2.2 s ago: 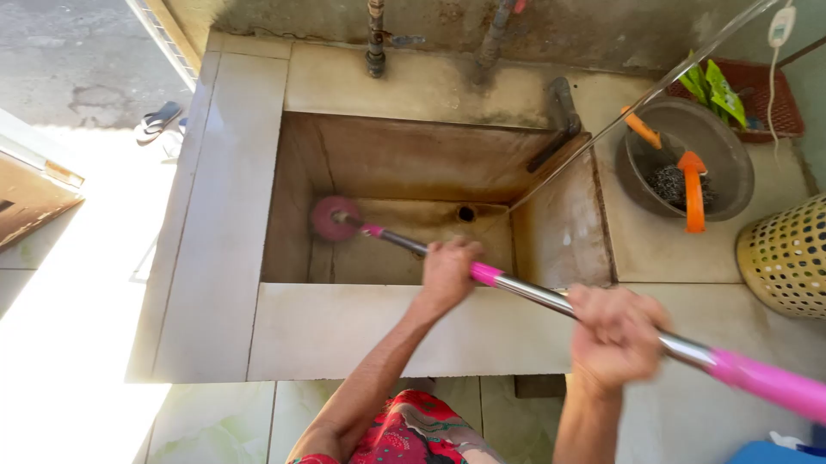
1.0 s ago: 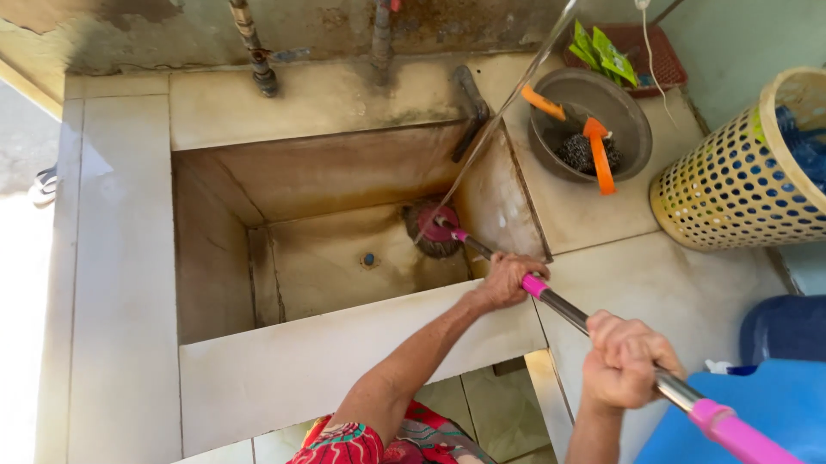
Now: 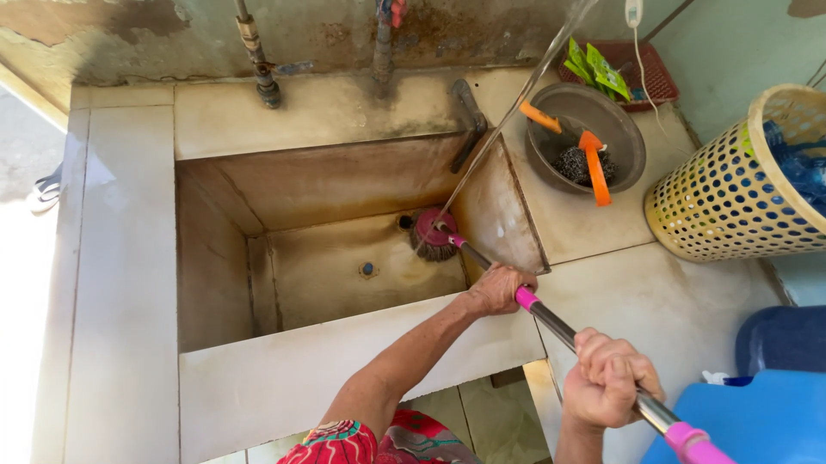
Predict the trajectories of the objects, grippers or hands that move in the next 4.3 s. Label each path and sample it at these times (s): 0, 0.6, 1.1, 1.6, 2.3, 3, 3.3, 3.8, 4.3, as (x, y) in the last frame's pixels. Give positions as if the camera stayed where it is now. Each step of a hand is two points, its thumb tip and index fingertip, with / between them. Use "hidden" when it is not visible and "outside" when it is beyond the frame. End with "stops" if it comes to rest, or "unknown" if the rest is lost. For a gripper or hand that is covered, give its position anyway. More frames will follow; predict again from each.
pink spin mop with metal handle: (525, 298) (427, 296) (389, 302) (331, 289) (451, 296) (402, 312) (401, 311) (484, 281) (406, 276)
left hand: (520, 299)/(529, 293) (439, 294)/(430, 289) (406, 294)/(396, 285) (359, 284)/(349, 271) (466, 292)/(470, 282) (398, 312)/(410, 296) (406, 312)/(419, 302) (484, 287)/(502, 278) (416, 275)/(419, 259)
right hand: (618, 363)/(613, 382) (521, 348)/(520, 363) (498, 340)/(502, 354) (406, 321)/(419, 335) (537, 350)/(548, 370) (563, 348)/(563, 360) (514, 327)/(522, 339) (572, 333)/(574, 345) (557, 321)/(556, 329)

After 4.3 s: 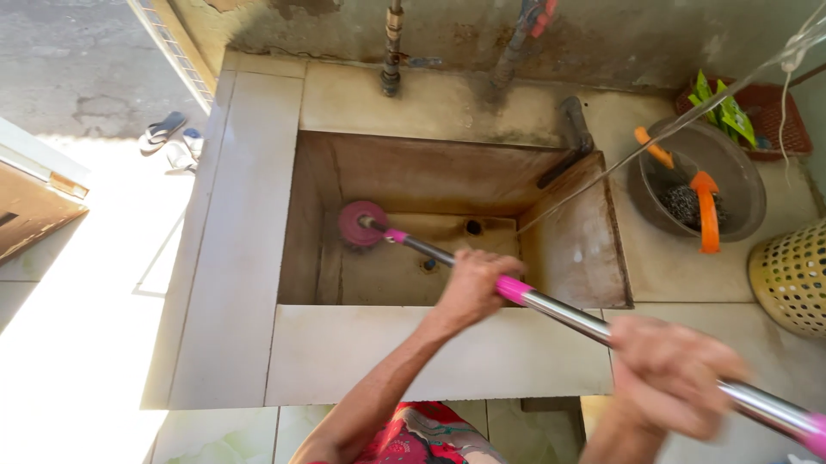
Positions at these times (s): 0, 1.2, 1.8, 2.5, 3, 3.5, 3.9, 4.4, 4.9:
pink spin mop with metal handle: (512, 289) (677, 370) (603, 338) (616, 328) (648, 340) (652, 331) (661, 313) (609, 262) (448, 233)
left hand: (512, 288)/(519, 273) (647, 367)/(695, 363) (588, 339)/(608, 343) (598, 324)/(622, 327) (636, 323)/(662, 325) (629, 321)/(648, 326) (637, 301)/(652, 297) (555, 263)/(555, 262) (440, 201)/(446, 208)
right hand: (695, 374)/(685, 381) outside (684, 412)/(667, 429) (745, 393)/(735, 414) (808, 418)/(793, 444) (809, 424)/(795, 439) (790, 344)/(779, 364) (707, 247)/(716, 262) (489, 284)/(482, 270)

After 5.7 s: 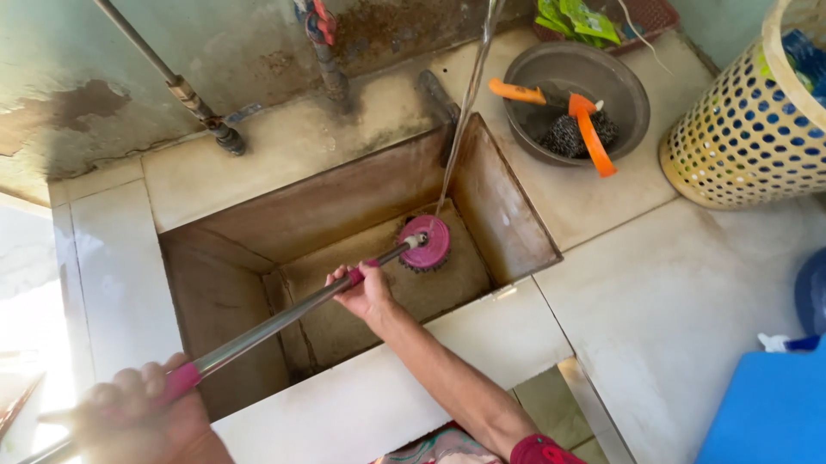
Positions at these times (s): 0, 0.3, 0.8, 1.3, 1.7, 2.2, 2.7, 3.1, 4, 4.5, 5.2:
pink spin mop with metal handle: (265, 330) (265, 333) (271, 303) (361, 266) (345, 298) (345, 321) (345, 334) (335, 360) (348, 349) (377, 313) (291, 386)
left hand: (64, 394)/(115, 413) (64, 443)/(94, 433) (309, 318)/(305, 291) (351, 298)/(361, 280) (324, 339)/(326, 293) (341, 350)/(328, 316) (343, 352)/(332, 329) (334, 382)/(321, 357) (344, 371)/(342, 347) (375, 337)/(363, 313) (289, 430)/(267, 391)
right hand: (362, 263)/(352, 270) (353, 267)/(344, 273) (350, 260)/(344, 266) (409, 256)/(404, 258) (459, 186)/(430, 187) (453, 196)/(436, 194) (457, 205)/(424, 221) (442, 190)/(423, 185) (445, 195)/(415, 201) (490, 202)/(465, 193) (364, 204)/(340, 220)

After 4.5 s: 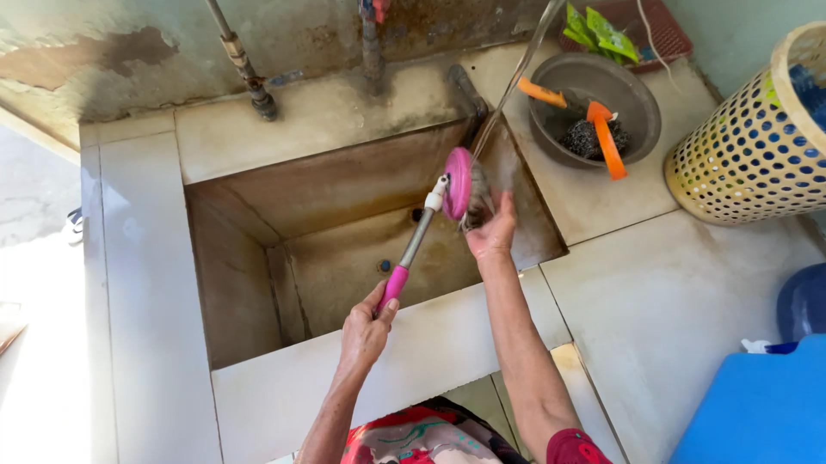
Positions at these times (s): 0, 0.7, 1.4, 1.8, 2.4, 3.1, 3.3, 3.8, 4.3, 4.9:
pink spin mop with metal handle: (395, 284) (308, 342) (258, 345) (229, 335) (263, 352) (247, 353) (258, 374) (256, 372) (254, 354) (277, 346)
left hand: (396, 301)/(383, 280) (308, 378)/(291, 339) (246, 375)/(232, 342) (232, 360)/(218, 332) (246, 378)/(240, 352) (235, 377)/(244, 351) (237, 397)/(251, 377) (237, 392)/(246, 374) (240, 379)/(236, 352) (271, 366)/(256, 333)
right hand: (511, 191)/(486, 182) (391, 180)/(365, 194) (360, 189)/(344, 189) (353, 235)/(332, 244) (365, 201)/(346, 195) (376, 231)/(343, 233) (372, 204)/(342, 194) (368, 198)/(359, 206) (383, 198)/(352, 209) (383, 201)/(357, 205)

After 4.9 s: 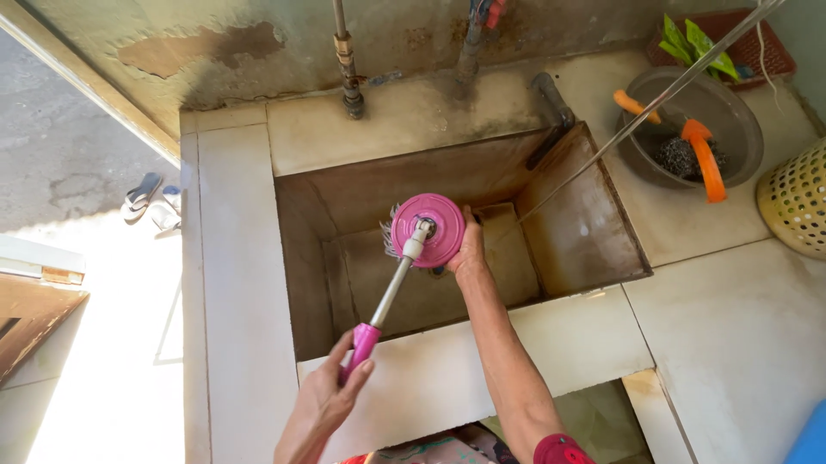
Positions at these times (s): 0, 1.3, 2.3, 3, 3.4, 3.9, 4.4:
pink spin mop with metal handle: (364, 343) (327, 343) (357, 351) (368, 342) (389, 331) (413, 318) (393, 320)
left hand: (368, 364)/(351, 330) (327, 354)/(315, 327) (357, 361)/(344, 336) (373, 352)/(355, 330) (395, 344)/(375, 320) (414, 329)/(398, 307) (392, 332)/(385, 310)
right hand: (466, 205)/(439, 208) (448, 216)/(431, 212) (486, 206)/(477, 205) (529, 189)/(535, 196) (523, 191)/(540, 191) (541, 202)/(548, 208) (511, 205)/(520, 229)

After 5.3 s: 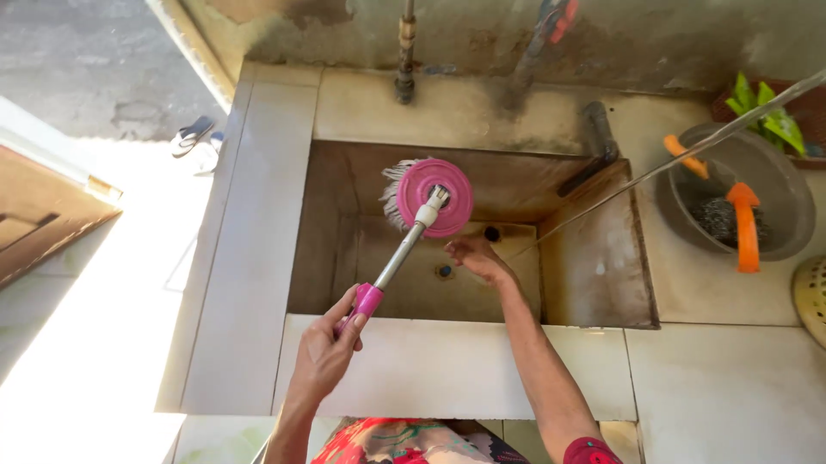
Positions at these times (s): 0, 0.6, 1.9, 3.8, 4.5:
pink spin mop with metal handle: (366, 300) (330, 319) outside outside outside
left hand: (363, 315)/(355, 288) (327, 337)/(319, 308) outside unknown
right hand: (450, 251)/(445, 253) (539, 234)/(531, 230) (167, 421)/(160, 425) (130, 461)/outside outside

